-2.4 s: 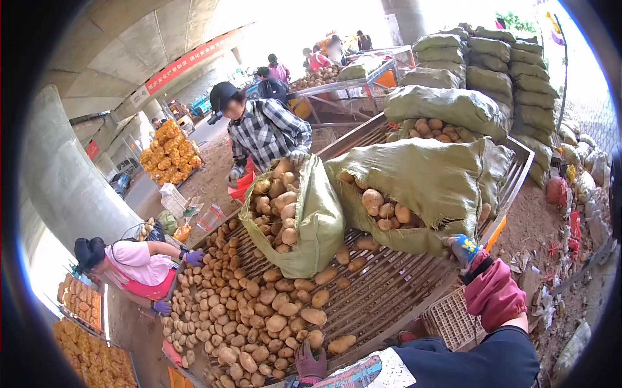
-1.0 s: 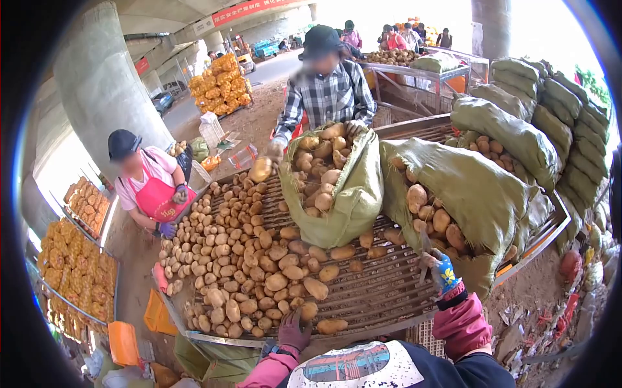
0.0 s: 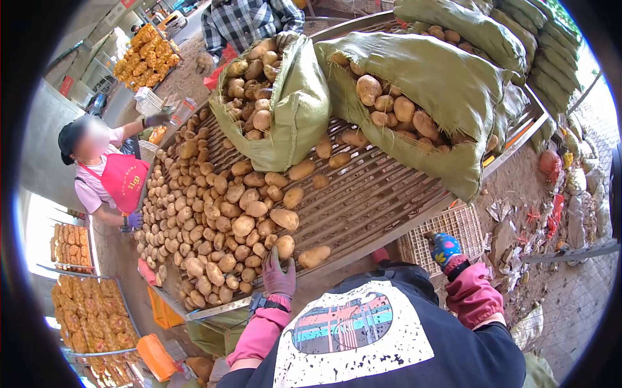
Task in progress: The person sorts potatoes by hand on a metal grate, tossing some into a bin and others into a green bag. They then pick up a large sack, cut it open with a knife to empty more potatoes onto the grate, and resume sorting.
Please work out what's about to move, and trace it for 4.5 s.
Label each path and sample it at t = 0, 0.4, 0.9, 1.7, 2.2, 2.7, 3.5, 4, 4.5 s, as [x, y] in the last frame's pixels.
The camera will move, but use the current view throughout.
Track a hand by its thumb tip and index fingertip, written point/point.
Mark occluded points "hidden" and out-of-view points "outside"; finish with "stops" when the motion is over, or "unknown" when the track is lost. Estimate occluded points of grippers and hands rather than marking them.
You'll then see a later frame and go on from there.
small knife: [430, 236] [413, 233] hidden hidden hidden hidden hidden hidden hidden
right hand: [431, 242]/[428, 239] [416, 240]/[417, 239] [408, 231]/[413, 229] [400, 223]/[402, 226] [405, 219]/[404, 225] [453, 199]/[447, 208] [413, 202]/[421, 202] [413, 204]/[416, 199] [408, 206]/[413, 197]

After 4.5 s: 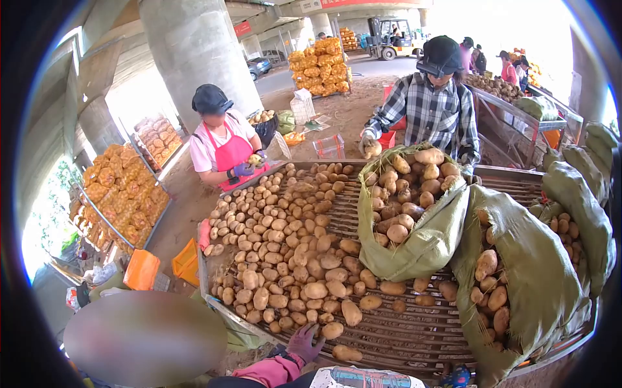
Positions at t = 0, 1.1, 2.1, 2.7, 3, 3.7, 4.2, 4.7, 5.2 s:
large dark brown potato: [392, 223] [392, 223] [392, 223] [392, 223] [397, 218] [361, 221] [354, 231] [286, 251] [189, 309]
left hand: [324, 340]/[315, 324] [472, 276]/[460, 280] [438, 261]/[446, 233] [407, 222]/[390, 219] [401, 221]/[396, 217] [352, 227]/[363, 209] [359, 241]/[359, 222] [296, 259]/[284, 240] [179, 309]/[189, 305]
right hand: [440, 368]/[449, 362] [453, 365]/[460, 365] [453, 361]/[457, 363] [453, 364]/[457, 366] [454, 366]/[458, 368] [452, 364]/[458, 364] [452, 365]/[461, 363] [449, 345]/[461, 340] [432, 328]/[445, 320]

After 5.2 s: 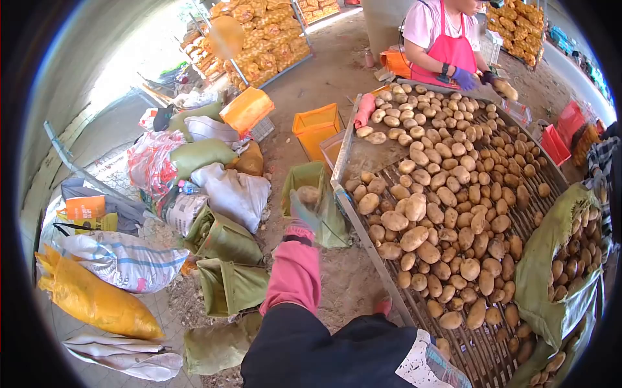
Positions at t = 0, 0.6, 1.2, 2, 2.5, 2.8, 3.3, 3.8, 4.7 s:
green woven sack with red tie: [556, 267] [556, 267] [569, 261] [566, 264] [565, 253] [531, 244] [503, 231] [503, 235] [505, 215]
left hand: [297, 191]/[310, 190] [535, 328]/[566, 286] [540, 363]/[546, 360] [547, 361]/[543, 354] [552, 328]/[533, 344] [478, 276]/[474, 285] [438, 177]/[426, 187] [447, 162]/[437, 172] [457, 138]/[458, 144]
right hand: [493, 371]/[502, 371] outside outside outside outside [484, 387]/[484, 386] [484, 296]/[476, 295] [490, 282]/[480, 277] [508, 253]/[495, 247]

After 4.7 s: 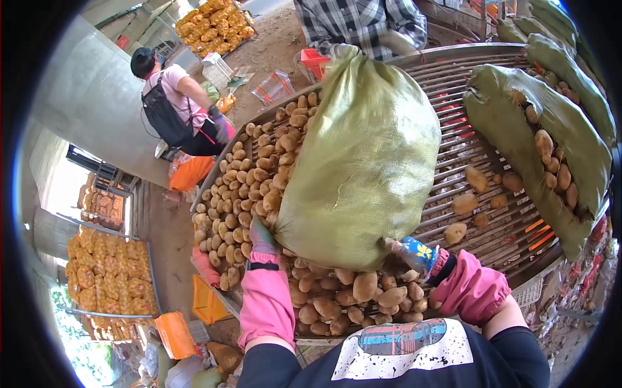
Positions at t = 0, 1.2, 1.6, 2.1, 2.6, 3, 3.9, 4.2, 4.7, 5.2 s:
green woven sack with red tie: [358, 165] [444, 218] [470, 213] [513, 171] [397, 202] [388, 235] [454, 211] [461, 219] [482, 217] [551, 146]
left hand: [252, 215]/[260, 213] [457, 309]/[477, 333] [451, 299]/[471, 313] [492, 246]/[503, 269] [397, 267]/[395, 269] [419, 286]/[416, 273] [456, 273]/[467, 263] [457, 272]/[479, 264] [468, 275]/[486, 269] [507, 270]/[512, 249]
right hand: [387, 240]/[374, 245] [513, 189]/[502, 198] [516, 202]/[514, 216] [553, 174]/[554, 188] [511, 219]/[514, 220] [537, 188]/[528, 208] [576, 186]/[568, 206] [586, 197]/[576, 209] [596, 206]/[584, 218] unknown

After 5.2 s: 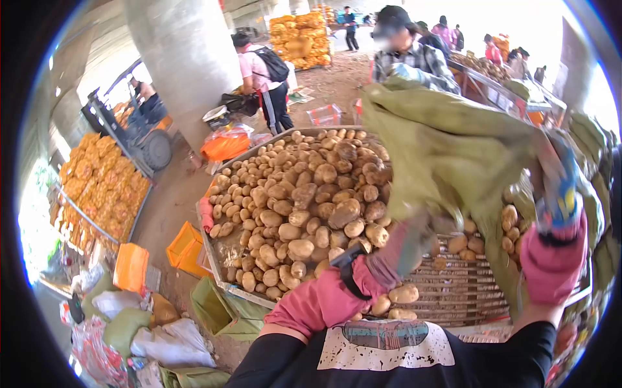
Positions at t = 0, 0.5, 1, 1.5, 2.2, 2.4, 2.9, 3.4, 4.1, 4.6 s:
green woven sack with red tie: [449, 145] [409, 135] [460, 172] [411, 132] [319, 265] [286, 265] [350, 254] [338, 239] [341, 266] [281, 320]
left hand: [430, 234]/[432, 214] [392, 222]/[383, 198] [390, 211]/[420, 227] [349, 176]/[361, 164] [303, 291]/[291, 218] [270, 283]/[257, 225] [315, 257]/[333, 247] [306, 258]/[310, 240] [341, 299]/[350, 292] [262, 364]/[241, 360]
right hand: [544, 154]/[536, 140] [468, 133]/[455, 120] [398, 271]/[395, 256] [473, 227]/[478, 220] [358, 237]/[342, 201] [330, 239]/[324, 231] [326, 262]/[325, 248] [365, 276]/[381, 226] [352, 310]/[338, 274] [310, 341]/[288, 329]

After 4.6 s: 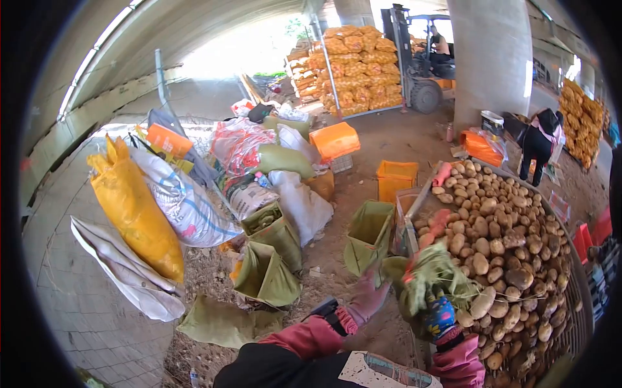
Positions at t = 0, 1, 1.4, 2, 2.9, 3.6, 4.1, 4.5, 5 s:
green woven sack with red tie: [430, 279] [290, 235] [288, 219] [222, 267] [166, 344] hidden hidden hidden hidden
left hand: [393, 282]/[384, 264] [306, 251]/[274, 235] [293, 232]/[279, 223] [223, 275]/[214, 279] [187, 363]/[163, 355] unknown
right hand: [420, 311]/[424, 289] [295, 238]/[291, 231] [299, 220]/[295, 215] [298, 236]/[295, 235] [186, 349]/[175, 350] unknown

